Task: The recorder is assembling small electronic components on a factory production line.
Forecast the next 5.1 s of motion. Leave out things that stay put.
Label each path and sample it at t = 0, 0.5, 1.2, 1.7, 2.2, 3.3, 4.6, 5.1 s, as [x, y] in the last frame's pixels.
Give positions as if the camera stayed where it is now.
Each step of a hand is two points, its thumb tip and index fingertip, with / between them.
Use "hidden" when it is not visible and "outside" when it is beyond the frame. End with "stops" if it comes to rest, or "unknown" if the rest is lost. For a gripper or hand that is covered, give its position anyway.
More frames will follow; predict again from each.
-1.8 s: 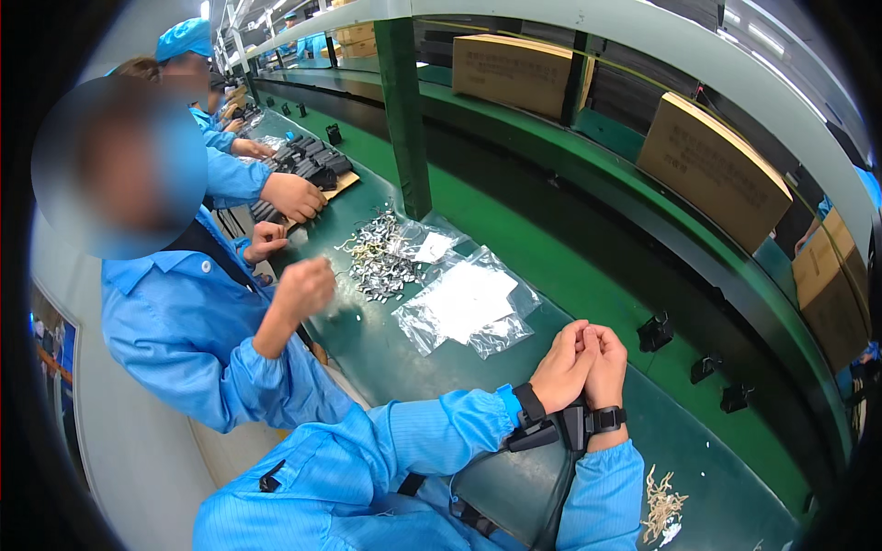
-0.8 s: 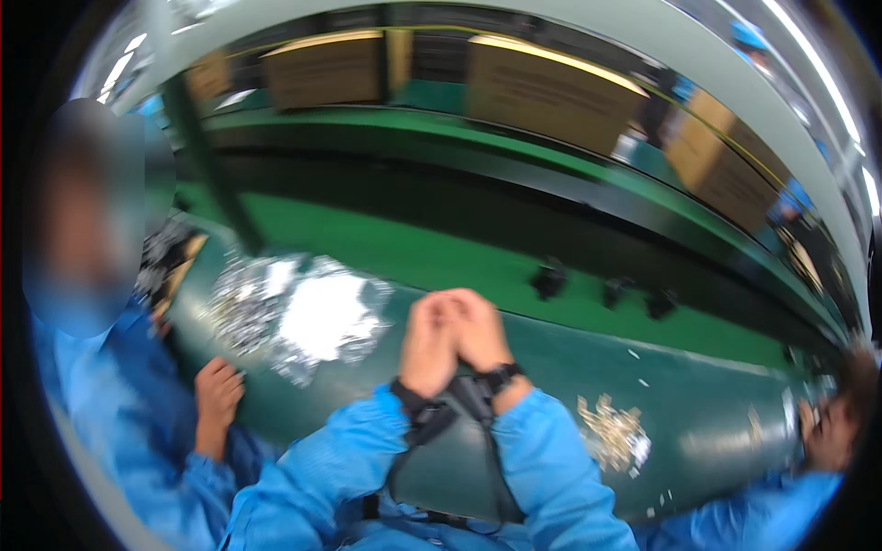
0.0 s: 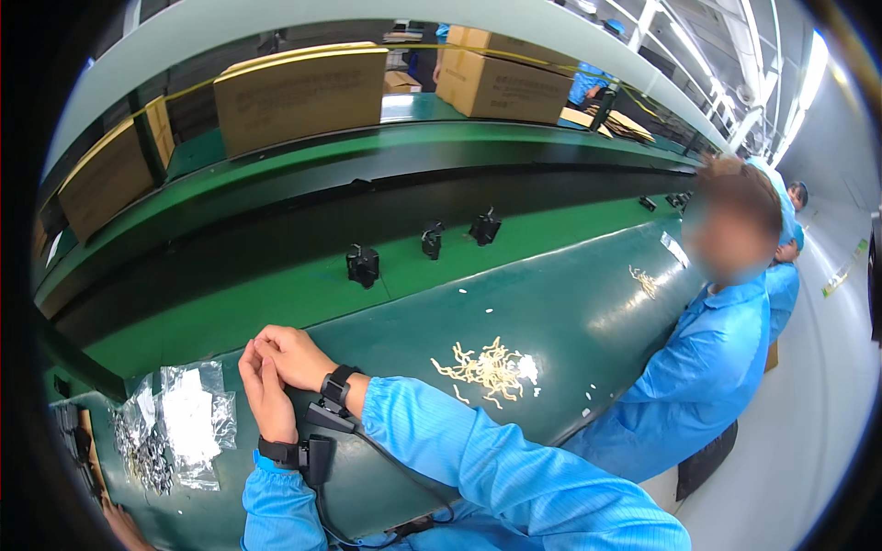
left hand: [262, 359]/[254, 340] [261, 351]/[258, 336] [279, 356]/[286, 348] [280, 360]/[288, 355] [269, 366]/[286, 356] [290, 397]/[282, 337] [296, 385]/[308, 365] [281, 387]/[298, 358]
right hand: [258, 342]/[258, 351] [270, 347]/[268, 354] [292, 366]/[290, 363] [288, 374]/[285, 364] [285, 369]/[276, 365] [298, 399]/[273, 365] [294, 386]/[278, 382] [287, 389]/[268, 384]

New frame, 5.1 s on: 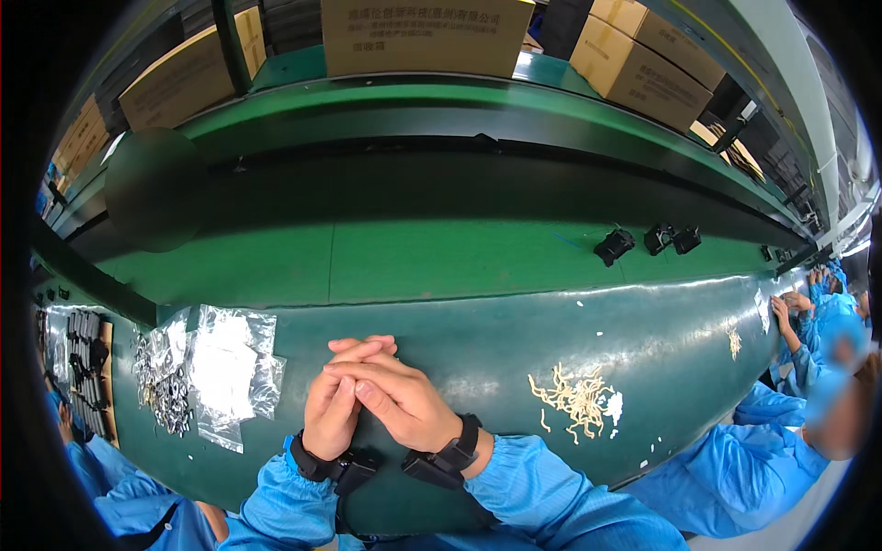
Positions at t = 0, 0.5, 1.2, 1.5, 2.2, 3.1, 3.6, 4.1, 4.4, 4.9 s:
left hand: [352, 376]/[380, 342] [339, 378]/[376, 337] [341, 375]/[374, 340] [341, 374]/[372, 344] [343, 370]/[372, 347] [336, 369]/[371, 353] [328, 364]/[362, 342] [322, 323]/[356, 304] [330, 323]/[362, 300] [371, 344]/[396, 328]

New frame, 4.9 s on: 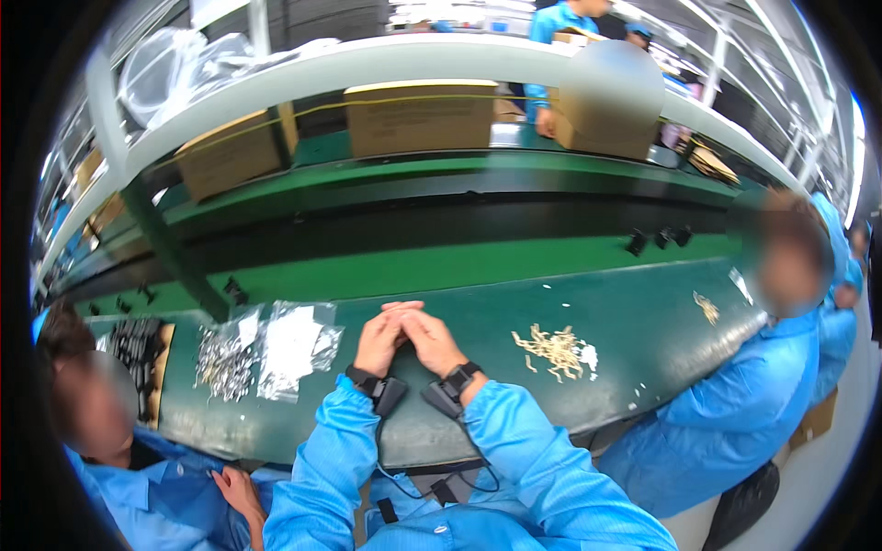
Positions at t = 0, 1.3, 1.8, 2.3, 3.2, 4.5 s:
pile of pale yellow paper strips: [554, 350] [554, 350] [577, 347] [567, 349] stops
left hand: [399, 313]/[415, 307] [361, 300]/[377, 288] [354, 298]/[377, 287] [385, 300]/[407, 297] [416, 497]/[434, 488] [168, 427]/[167, 408]
right hand: [405, 319]/[389, 318] [409, 333]/[392, 329] [550, 287]/[548, 282] [471, 310]/[466, 293] [528, 483]/[518, 472] [467, 426]/[460, 417]

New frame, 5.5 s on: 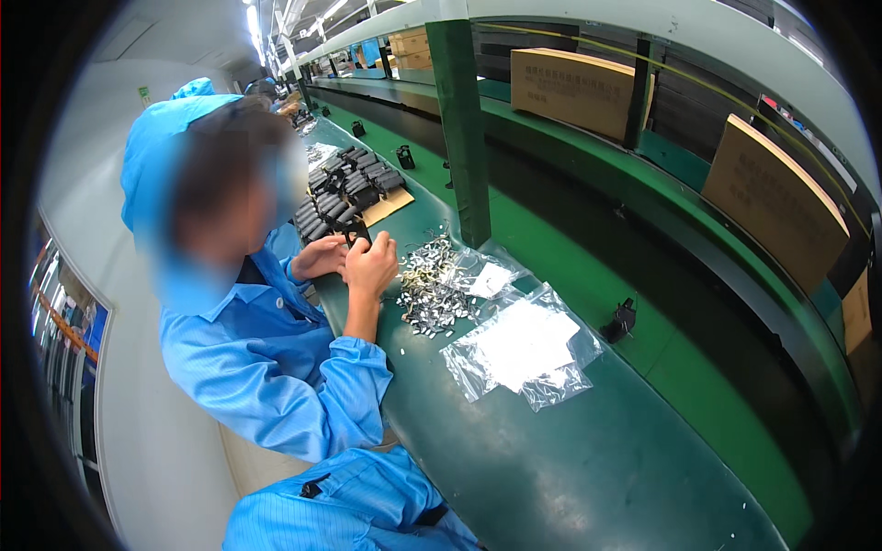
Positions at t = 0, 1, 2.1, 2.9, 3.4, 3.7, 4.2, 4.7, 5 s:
small black plastic component with wires: [620, 320] [620, 320] [653, 341] [655, 446] [693, 375] [699, 371] [715, 367] [617, 269] [583, 255]
left hand: [369, 237]/[372, 246] [429, 418]/[439, 425] [657, 349]/[652, 327] [653, 452]/[675, 423] [651, 409]/[654, 365] [648, 409]/[653, 385] [658, 417]/[661, 408] [641, 407]/[646, 405] [637, 387]/[649, 382]
right hand: [558, 541]/[564, 534] outside [618, 474]/[618, 459] [644, 473]/[682, 447] [680, 390]/[705, 376] [686, 381]/[711, 365] [691, 375]/[708, 363] [595, 287]/[617, 264] [563, 269]/[588, 252]

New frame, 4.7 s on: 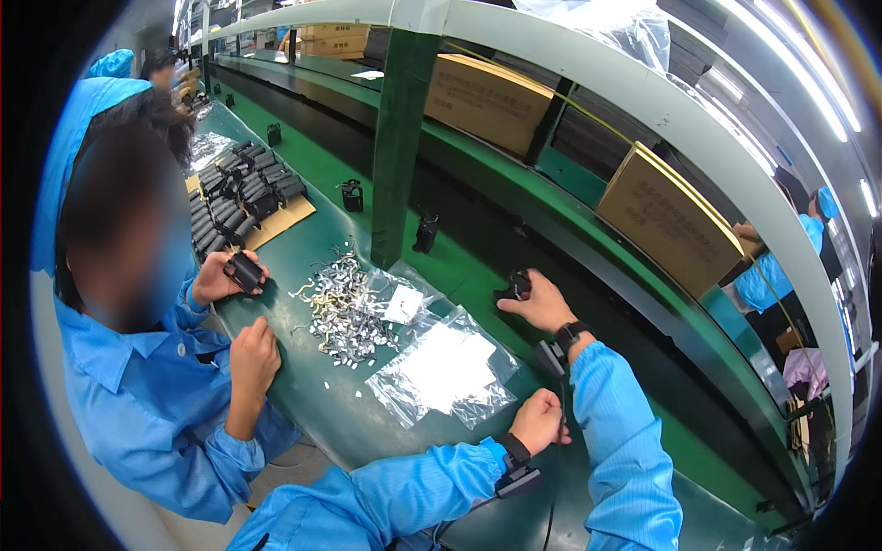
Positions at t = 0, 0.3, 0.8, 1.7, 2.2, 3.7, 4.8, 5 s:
small black plastic component with wires: [518, 285] [486, 262] [620, 393] stops
left hand: [556, 409]/[559, 407] [549, 392]/[557, 386] [548, 392]/[555, 379] [547, 398]/[553, 395] [553, 390]/[557, 392] [551, 393]/[558, 389] [560, 402]/[566, 396] [564, 402]/[569, 396]
right hand: [502, 305]/[522, 283] [469, 287]/[492, 270] [495, 298]/[513, 277] [563, 392]/[560, 381] [564, 390]/[563, 380] [559, 390]/[558, 380] [566, 398]/[566, 387] [569, 398]/[568, 388]

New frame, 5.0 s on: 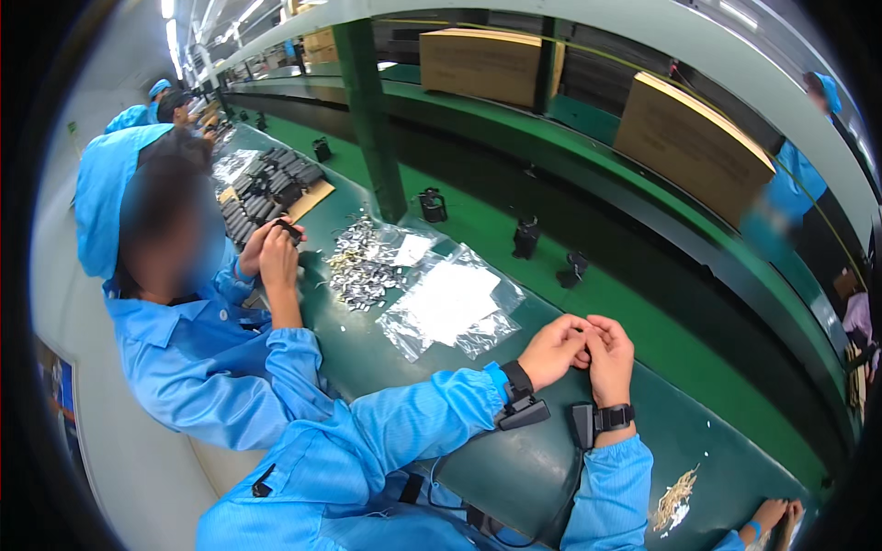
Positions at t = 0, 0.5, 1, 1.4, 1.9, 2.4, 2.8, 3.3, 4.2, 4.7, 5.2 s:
left hand: [585, 335]/[592, 330] [588, 334]/[595, 329] [593, 333]/[598, 330] [589, 334]/[597, 329] [587, 334]/[595, 330] [586, 334]/[594, 330] [588, 337]/[595, 332] [571, 334]/[580, 326] stops

